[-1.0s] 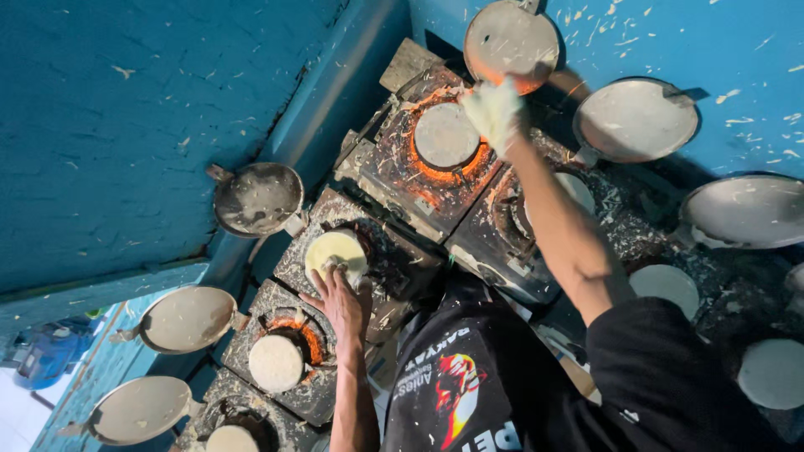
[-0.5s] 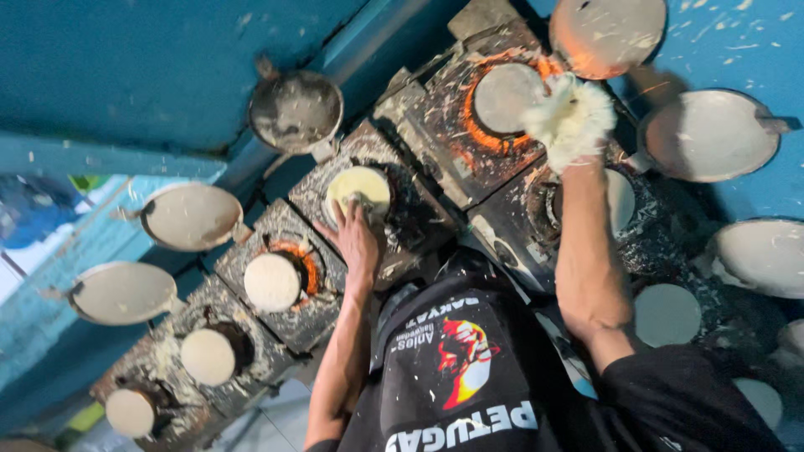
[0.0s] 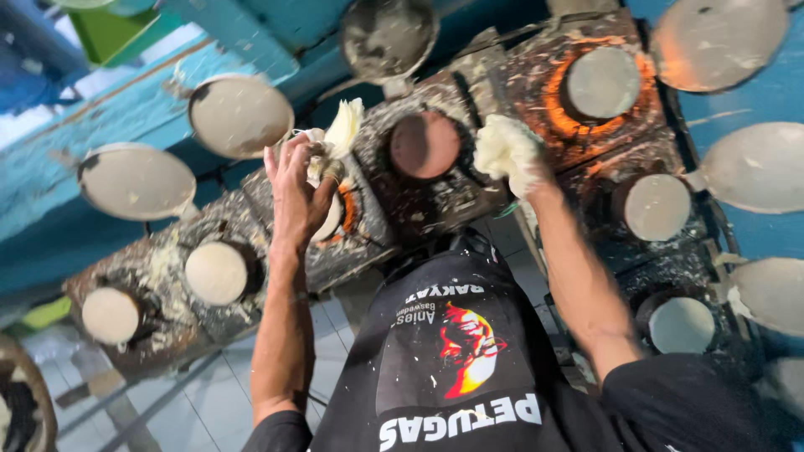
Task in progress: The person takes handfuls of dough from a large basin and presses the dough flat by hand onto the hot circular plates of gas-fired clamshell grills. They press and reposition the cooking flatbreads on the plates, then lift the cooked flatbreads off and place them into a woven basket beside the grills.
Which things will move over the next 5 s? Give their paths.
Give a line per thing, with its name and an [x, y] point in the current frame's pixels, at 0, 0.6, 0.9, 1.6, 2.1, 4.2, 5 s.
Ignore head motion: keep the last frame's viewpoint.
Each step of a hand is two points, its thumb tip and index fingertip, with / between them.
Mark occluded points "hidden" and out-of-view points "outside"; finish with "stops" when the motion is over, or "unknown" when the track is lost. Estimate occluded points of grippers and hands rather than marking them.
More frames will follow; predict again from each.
lump of white dough: [506, 148] [433, 150] [434, 117] [430, 131] [508, 77] [344, 183] [325, 181]
thin round flatbread: [324, 215] [324, 215] [324, 215] [324, 215] [309, 204] hidden hidden
left hand: [333, 175]/[320, 151] [327, 243]/[320, 224] [336, 235]/[328, 217] [338, 243]/[323, 217] [328, 247]/[316, 214] outside [274, 368]/[285, 345]
right hand: [501, 123]/[486, 129] [407, 178]/[401, 160] [408, 128]/[412, 107] [398, 138]/[403, 110] [540, 55]/[503, 50] [331, 211]/[340, 194] [311, 191]/[327, 176]

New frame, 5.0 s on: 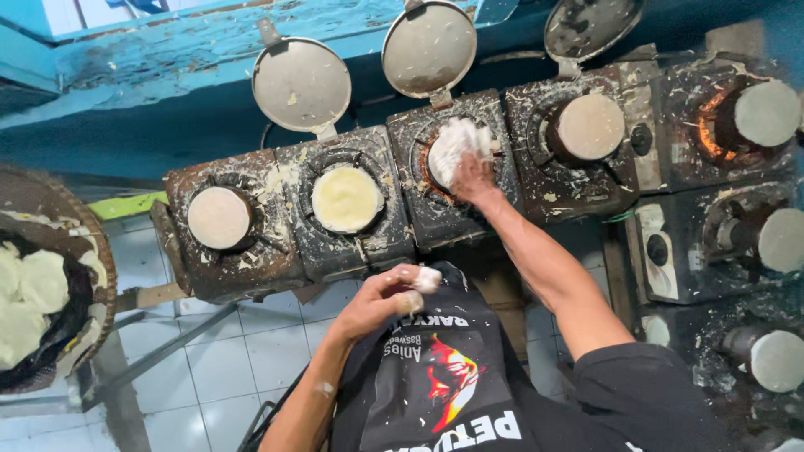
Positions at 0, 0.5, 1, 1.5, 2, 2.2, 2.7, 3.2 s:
lump of white dough: [457, 146] [477, 129] [530, 151] [501, 203] [503, 251] [505, 255] [472, 267] [442, 255]
thin round flatbread: [345, 200] [345, 200] [345, 200] [345, 200] [345, 200] [345, 200] [346, 198] [310, 164]
left hand: [414, 305]/[429, 284] [361, 252]/[359, 235] [376, 227]/[358, 203] [362, 232]/[356, 204] [338, 227]/[352, 207] [350, 220]/[352, 202] [355, 232]/[356, 213] [307, 181]/[311, 172]
right hand: [443, 152]/[457, 143] [477, 125]/[473, 129] [568, 131]/[529, 120] [517, 179]/[490, 174] [526, 233]/[491, 222] [541, 237]/[509, 222] [499, 255]/[470, 232] [474, 241]/[435, 226]

